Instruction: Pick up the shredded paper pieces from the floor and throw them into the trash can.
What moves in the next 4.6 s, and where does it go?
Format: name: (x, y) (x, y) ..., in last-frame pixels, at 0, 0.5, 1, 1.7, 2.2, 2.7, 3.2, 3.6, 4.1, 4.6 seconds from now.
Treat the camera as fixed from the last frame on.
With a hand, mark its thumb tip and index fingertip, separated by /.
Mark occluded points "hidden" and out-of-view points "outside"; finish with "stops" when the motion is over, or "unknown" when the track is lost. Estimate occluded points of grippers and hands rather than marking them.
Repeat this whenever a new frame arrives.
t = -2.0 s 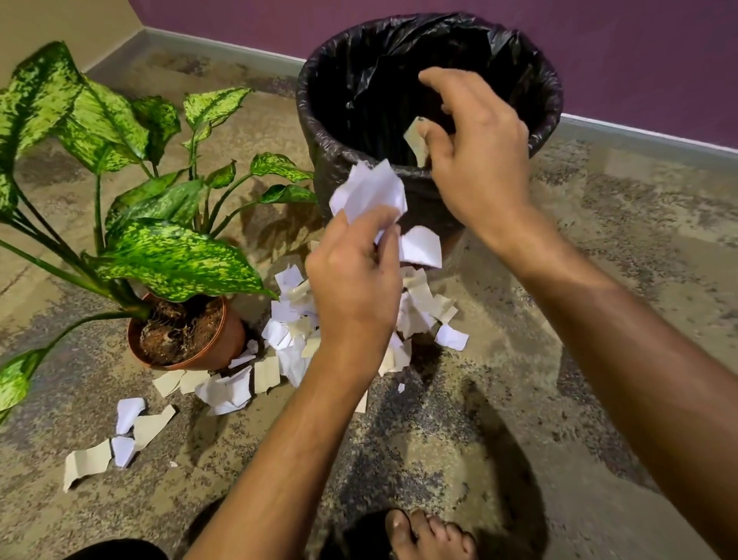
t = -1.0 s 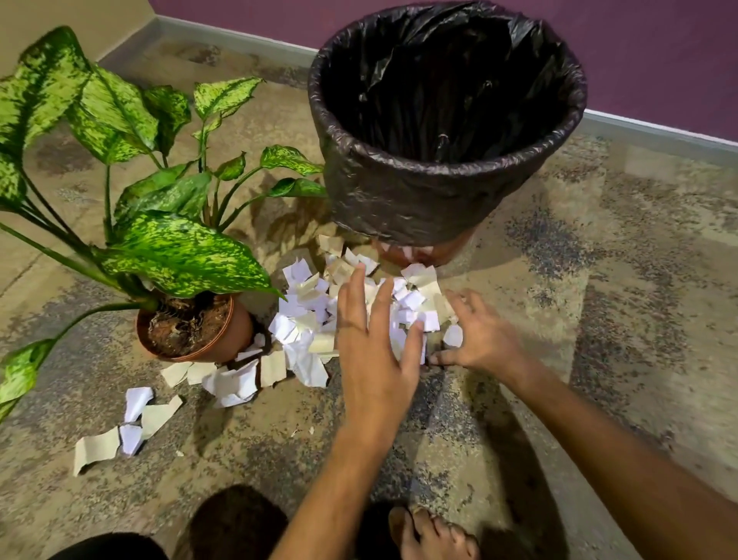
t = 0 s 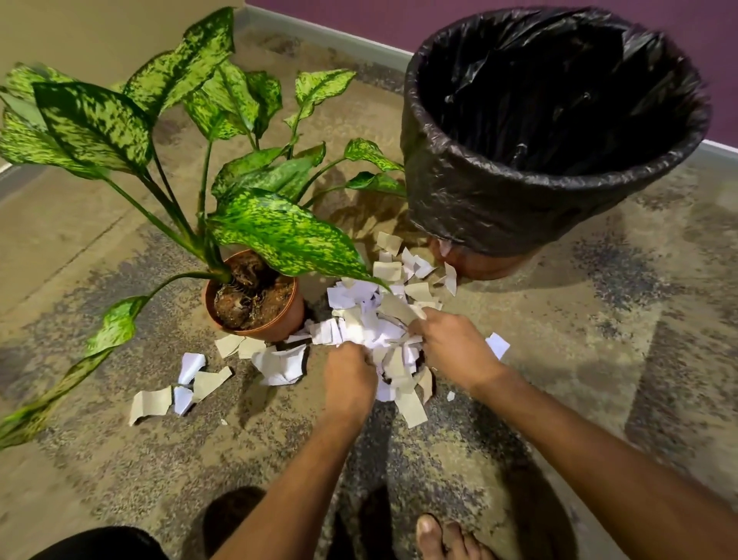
pile of torn paper scraps: (378, 323) (409, 311) (381, 315) stops
bunch of beige and white paper scraps: (404, 314) (428, 264) (570, 39) hidden hidden hidden hidden hidden hidden hidden
bunch of white paper scraps: (360, 333) (385, 314) (444, 281) (515, 157) (560, 157) hidden hidden hidden hidden hidden
bunch of beige and white paper scraps: (196, 381) (196, 381) (196, 381) (196, 381) (196, 381) (196, 381) (196, 381) (196, 381) (188, 377) (218, 358)
small wad of paper scraps: (150, 404) (150, 404) (150, 404) (150, 404) (150, 404) (150, 404) (150, 404) (150, 404) (151, 403) (192, 390)
left hand: (355, 367)/(365, 375) (391, 323)/(394, 328) (421, 292)/(427, 288) (482, 146)/(492, 137) (530, 115)/(549, 31) (497, 288)/(505, 230) (355, 406)/(344, 362) (247, 415)/(205, 390) (205, 420)/(144, 387) (216, 406)/(175, 361)
right hand: (434, 345)/(417, 338) (477, 287)/(434, 264) (582, 93)/(546, 73) (568, 105)/(560, 57) (618, 163)/(602, 112) (550, 238)/(519, 228) (382, 355)/(370, 347) (294, 401)/(268, 381) (215, 397)/(176, 379) (225, 378)/(210, 367)

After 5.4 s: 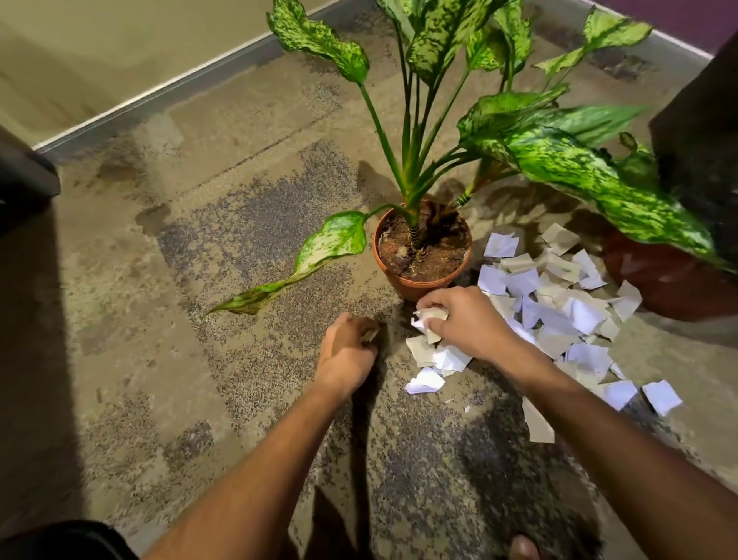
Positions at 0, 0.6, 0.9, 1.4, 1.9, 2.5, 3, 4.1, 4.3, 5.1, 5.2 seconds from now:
pile of torn paper scraps: (559, 318) (559, 318) (559, 318) (559, 318) (559, 318) (559, 318) (559, 318) (570, 328) (568, 330) (619, 316) (619, 316)
bunch of beige and white paper scraps: (430, 323) (418, 387) (421, 390) (411, 405) (516, 321) outside hidden hidden hidden hidden hidden
small wad of paper scraps: (368, 335) (322, 342) (349, 363) (396, 353) (449, 341) outside hidden hidden hidden hidden hidden
bunch of beige and white paper scraps: hidden hidden hidden hidden hidden hidden hidden (598, 405) (582, 384) (677, 359) outside
left hand: (370, 346)/(374, 326) (323, 347)/(326, 336) (347, 366)/(344, 345) (354, 365)/(355, 350) (467, 340)/(469, 335) outside outside (536, 412)/(481, 333) (544, 413)/(516, 332) (534, 381)/(536, 364) (549, 377)/(547, 355)
right hand: (427, 319)/(418, 304) (437, 368)/(419, 365) (438, 372)/(422, 370) (421, 387)/(407, 384) (529, 324)/(527, 321) outside outside (603, 439)/(628, 346) (581, 420)/(582, 337) (701, 365)/(675, 332) outside

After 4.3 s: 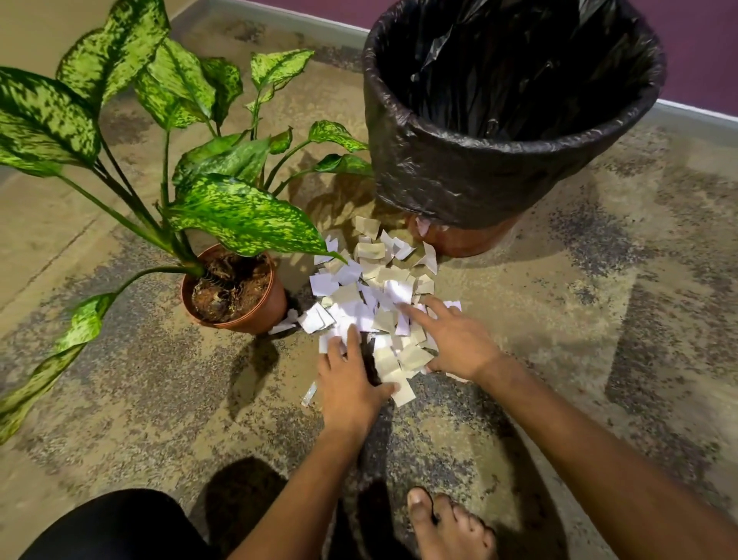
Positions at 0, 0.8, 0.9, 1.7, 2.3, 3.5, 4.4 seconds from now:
pile of torn paper scraps: (371, 306) (360, 290) (360, 290) (360, 290) (360, 290) (360, 290) (353, 290)
bunch of beige and white paper scraps: (415, 341) (434, 298) (443, 260) hidden hidden hidden hidden
bunch of white and beige paper scraps: hidden (385, 357) (389, 354) (447, 181) hidden hidden hidden
bunch of beige and white paper scraps: hidden hidden hidden hidden hidden (380, 343) (377, 328)
small paper strip: (309, 394) (309, 394) (309, 394) (309, 394) (309, 394) (303, 397) (324, 401)
left hand: (396, 379)/(350, 322) (371, 358)/(372, 342) (378, 350)/(375, 331) (449, 195)/(442, 178) (526, 164)/(526, 127) (305, 392)/(305, 386) (337, 405)/(327, 404)
right hand: (426, 370)/(399, 303) (453, 295)/(425, 279) (463, 262)/(439, 241) (514, 71)/outside (520, 278)/(511, 262) (386, 358)/(376, 357) (372, 388)/(352, 329)

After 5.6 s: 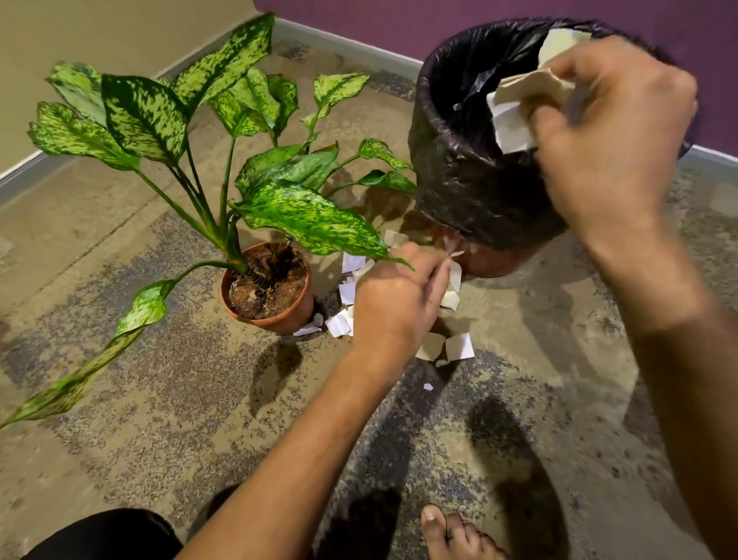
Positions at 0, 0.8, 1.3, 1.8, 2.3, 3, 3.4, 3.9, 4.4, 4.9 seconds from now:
small paper strip: (453, 255) (543, 131) hidden hidden hidden hidden hidden hidden hidden hidden
small bunch of paper scraps: (446, 348) (446, 348) (444, 341) (430, 353) (464, 257) hidden hidden hidden hidden hidden
bunch of white and beige paper scraps: hidden hidden (372, 313) (373, 312) (380, 314) (397, 320) (479, 200) (541, 147) hidden hidden
left hand: (446, 254)/(444, 256) (499, 129)/(527, 81) (435, 366)/(434, 340) (388, 346)/(365, 297) (376, 337)/(372, 309) (405, 335)/(397, 310) (473, 234)/(468, 217) (544, 156)/(543, 116) (435, 320)/(415, 283) (367, 349)/(328, 306)
right hand: (546, 93)/(540, 72) (456, 324)/(463, 291) (433, 381)/(426, 332) (448, 361)/(420, 343) (475, 245)/(450, 239) (520, 191)/(514, 154) (479, 329)/(469, 311) (479, 355)/(474, 333) (465, 350)/(497, 312) (416, 309)/(445, 275)

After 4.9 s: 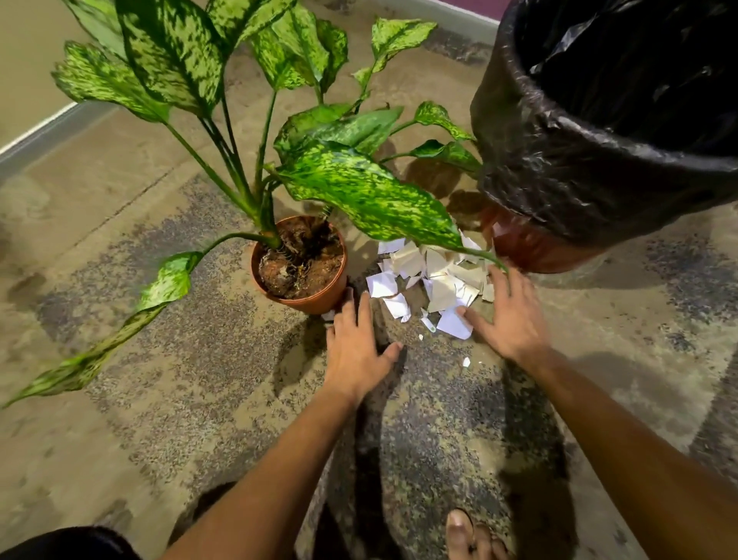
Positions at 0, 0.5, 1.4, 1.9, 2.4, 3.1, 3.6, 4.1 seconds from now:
pile of torn paper scraps: (432, 283) (422, 294) (438, 366) (442, 356) (455, 383) (451, 382) (474, 397) (474, 397)
bunch of beige and white paper scraps: hidden hidden hidden hidden hidden (471, 365) (511, 340) (685, 207)
bunch of white paper scraps: hidden hidden hidden hidden hidden (436, 365) (462, 341) (507, 279)
left hand: (400, 340)/(361, 289) (378, 347)/(354, 296) (403, 346)/(404, 296) (433, 348)/(388, 291) (462, 388)/(436, 313) (426, 375)/(433, 361) (452, 335)/(451, 340) (487, 266)/(484, 270)
right hand: (459, 302)/(493, 266) (421, 265)/(435, 250) (403, 345)/(396, 316) (427, 290)/(440, 255) (480, 377)/(475, 324) (467, 419)/(461, 376) (507, 366)/(493, 335) (733, 200)/(730, 161)

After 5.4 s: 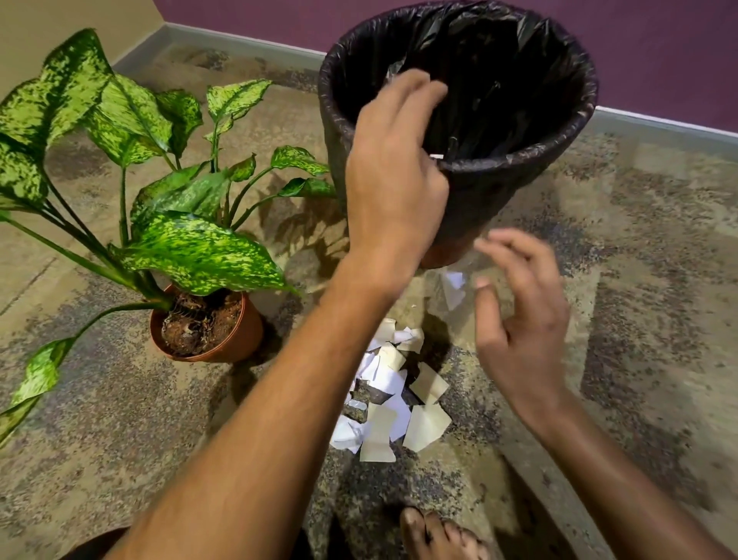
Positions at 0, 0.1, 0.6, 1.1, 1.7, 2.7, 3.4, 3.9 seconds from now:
pile of torn paper scraps: (392, 393) (392, 393) (369, 388) (350, 394) (361, 382) (361, 382) (361, 382) (344, 380)
beige paper scrap: (427, 426) (427, 426) (416, 428) (411, 377) (400, 266) hidden hidden hidden
bunch of white paper scraps: hidden hidden (325, 386) (325, 400) (330, 399) (432, 147) hidden hidden
left hand: (399, 143)/(427, 83) (406, 204)/(431, 153) (396, 444)/(326, 379) (337, 430)/(336, 393) (329, 441)/(334, 387) (412, 151)/(400, 104) (370, 356)/(333, 324) (356, 429)/(323, 373)
right hand: (486, 277)/(483, 241) (456, 320)/(459, 286) (407, 453)/(391, 358) (403, 396)/(375, 378) (405, 258)/(396, 194) (462, 287)/(455, 261) (384, 432)/(391, 369) (366, 419)/(346, 362)

